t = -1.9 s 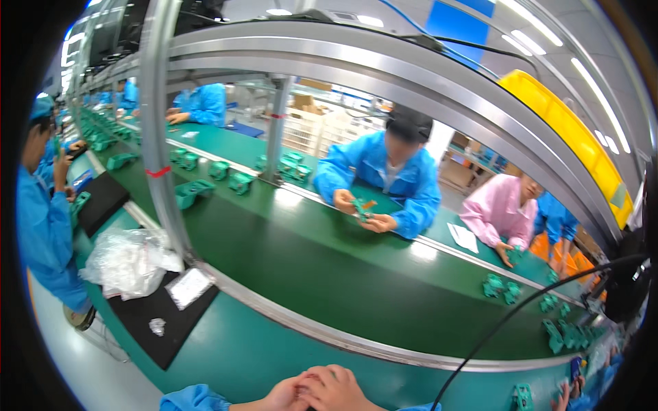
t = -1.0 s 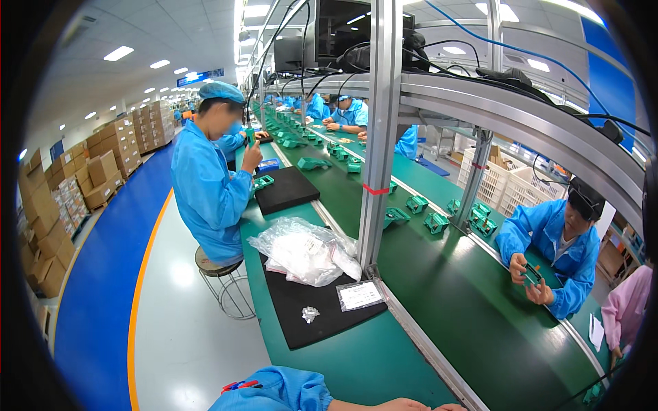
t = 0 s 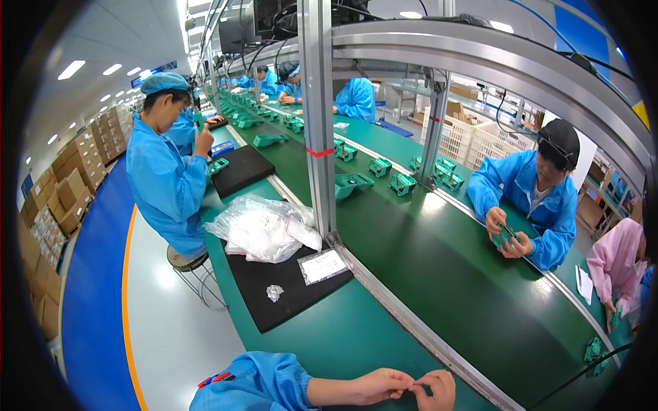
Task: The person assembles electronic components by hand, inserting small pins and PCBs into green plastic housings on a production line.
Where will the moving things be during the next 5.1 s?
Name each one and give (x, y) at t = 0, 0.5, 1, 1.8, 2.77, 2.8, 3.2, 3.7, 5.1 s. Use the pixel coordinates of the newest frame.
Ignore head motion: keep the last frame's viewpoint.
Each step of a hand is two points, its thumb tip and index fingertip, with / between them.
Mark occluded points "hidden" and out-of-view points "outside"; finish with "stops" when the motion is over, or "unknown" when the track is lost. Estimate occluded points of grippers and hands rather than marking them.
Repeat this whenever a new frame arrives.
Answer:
green plastic housing with round black speaker: (352, 184) (352, 184) (352, 184) (352, 184) (352, 184) (352, 184) (360, 189) (369, 197) outside
left hand: (410, 382)/(412, 386) (411, 378)/(412, 380) (411, 380)/(412, 387) (408, 370)/(413, 380) (360, 297)/(358, 320) (361, 295)/(358, 319) (354, 197)/(356, 194) (353, 203)/(352, 203) outside
right hand: (416, 387)/(422, 385) (414, 381)/(421, 378) (411, 386)/(419, 384) (419, 381)/(422, 381) (425, 378)/(427, 382) (425, 378)/(427, 382) (421, 380)/(421, 381) (409, 379)/(412, 381) outside

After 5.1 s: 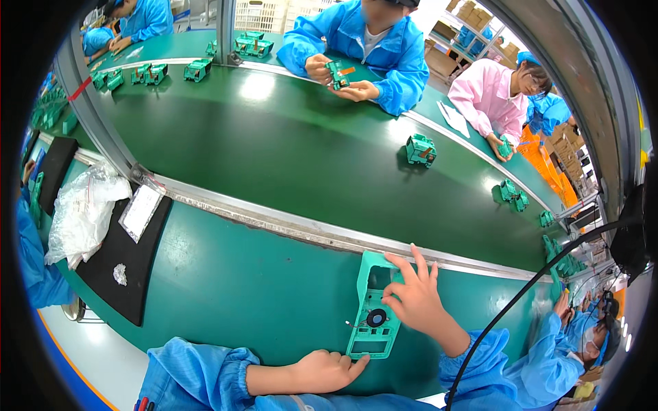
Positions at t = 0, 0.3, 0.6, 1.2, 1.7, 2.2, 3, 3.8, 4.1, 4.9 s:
green plastic housing with round black speaker: (375, 306) (370, 307) (372, 309) (380, 313) (508, 305) (532, 312) (532, 312) hidden hidden hidden
left hand: (342, 370)/(366, 358) (345, 372)/(366, 361) (344, 372)/(366, 361) (343, 365)/(358, 357) (321, 295)/(327, 306) (294, 265)/(298, 288) (291, 281)/(304, 285) (294, 291)/(302, 290) (293, 283)/(307, 287) (294, 286)/(307, 287)
right hand: (389, 301)/(395, 299) (386, 301)/(394, 299) (387, 297)/(395, 294) (419, 300)/(410, 296) (502, 325)/(507, 324) (384, 309)/(390, 293) (295, 306)/(297, 300) (303, 295)/(306, 288) (307, 287)/(311, 280) (309, 286)/(313, 281)

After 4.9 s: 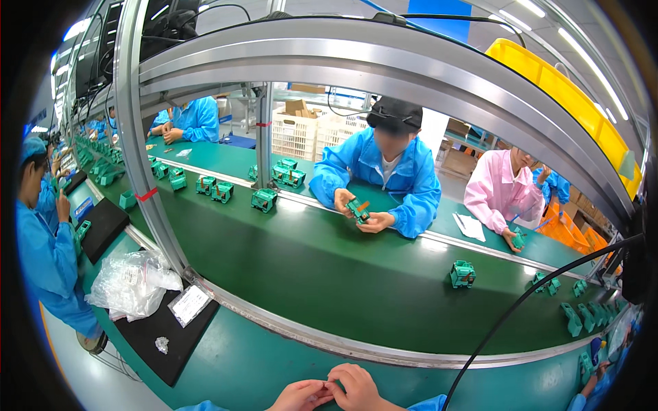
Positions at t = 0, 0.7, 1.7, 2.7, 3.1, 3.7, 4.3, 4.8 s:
left hand: (317, 384)/(329, 385) (292, 369)/(292, 393) (303, 373)/(310, 385) (318, 375)/(331, 385) (313, 372)/(309, 391) (127, 328)/(137, 333) (121, 323)/(136, 334) (121, 325)/(136, 341)
right hand: (331, 384)/(333, 381) (330, 396)/(334, 395) outside outside/(312, 408) (336, 409)/(341, 408) (346, 388)/(349, 389) (348, 384)/(351, 385) (348, 383)/(351, 384)

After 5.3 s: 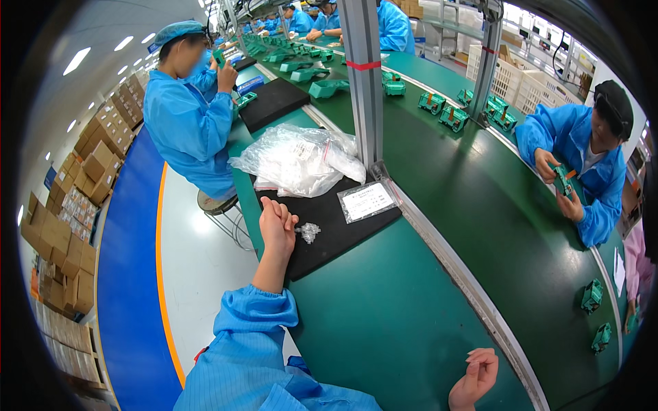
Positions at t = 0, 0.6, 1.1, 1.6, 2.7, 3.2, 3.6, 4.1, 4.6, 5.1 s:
left hand: (261, 197)/(276, 216) (268, 194)/(278, 217) (264, 196)/(277, 217) (264, 194)/(276, 216) (262, 199)/(274, 220) (290, 195)/(295, 218) (303, 197)/(303, 221) unknown

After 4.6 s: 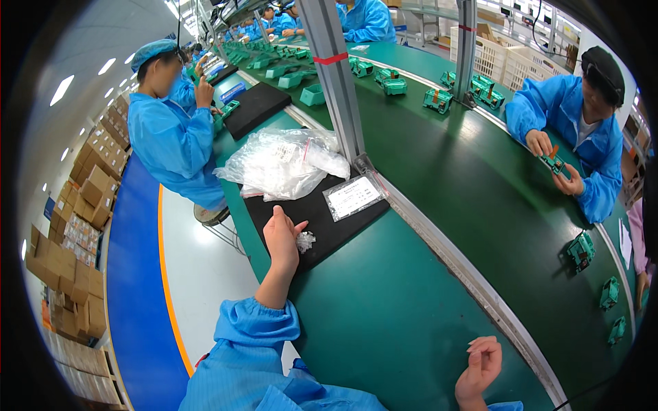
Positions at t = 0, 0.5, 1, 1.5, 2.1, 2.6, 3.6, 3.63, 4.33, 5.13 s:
left hand: (275, 206)/(285, 228) (302, 200)/(300, 224) (305, 202)/(299, 226) (361, 225)/(357, 257) (462, 323)/(467, 338) (450, 326)/(448, 348) (454, 341)/(465, 337) (454, 343)/(466, 338) (461, 347)/(472, 352) (456, 316)/(460, 329)
right hand: (476, 350)/(477, 351) (474, 350)/(475, 351) (473, 349)/(473, 350) (467, 347)/(470, 350) (449, 359)/(454, 362) (421, 373)/(425, 370) (438, 368)/(443, 366) (438, 369)/(443, 367) (443, 372)/(445, 371) (433, 388)/(440, 391)

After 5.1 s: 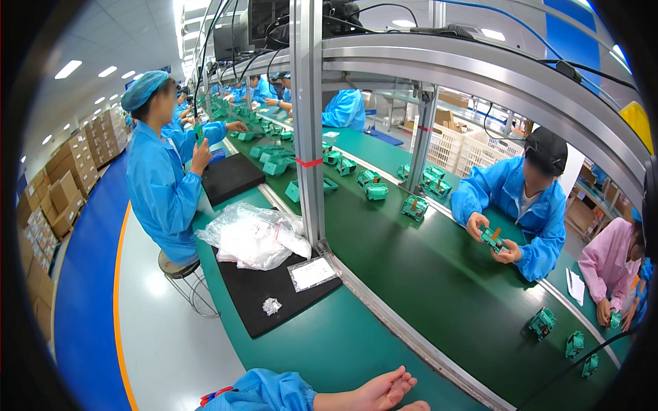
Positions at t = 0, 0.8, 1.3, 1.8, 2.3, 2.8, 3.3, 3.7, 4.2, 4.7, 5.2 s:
green plastic housing with round black speaker: (311, 188) (311, 188) (311, 188) (311, 188) (308, 193) (255, 168) outside outside outside outside outside
left hand: (403, 368)/(407, 377) (394, 357)/(400, 375) (313, 320)/(310, 345) (239, 170)/(244, 169) (318, 201)/(320, 199) (229, 181)/(230, 176) (375, 402)/(384, 406) outside outside outside outside

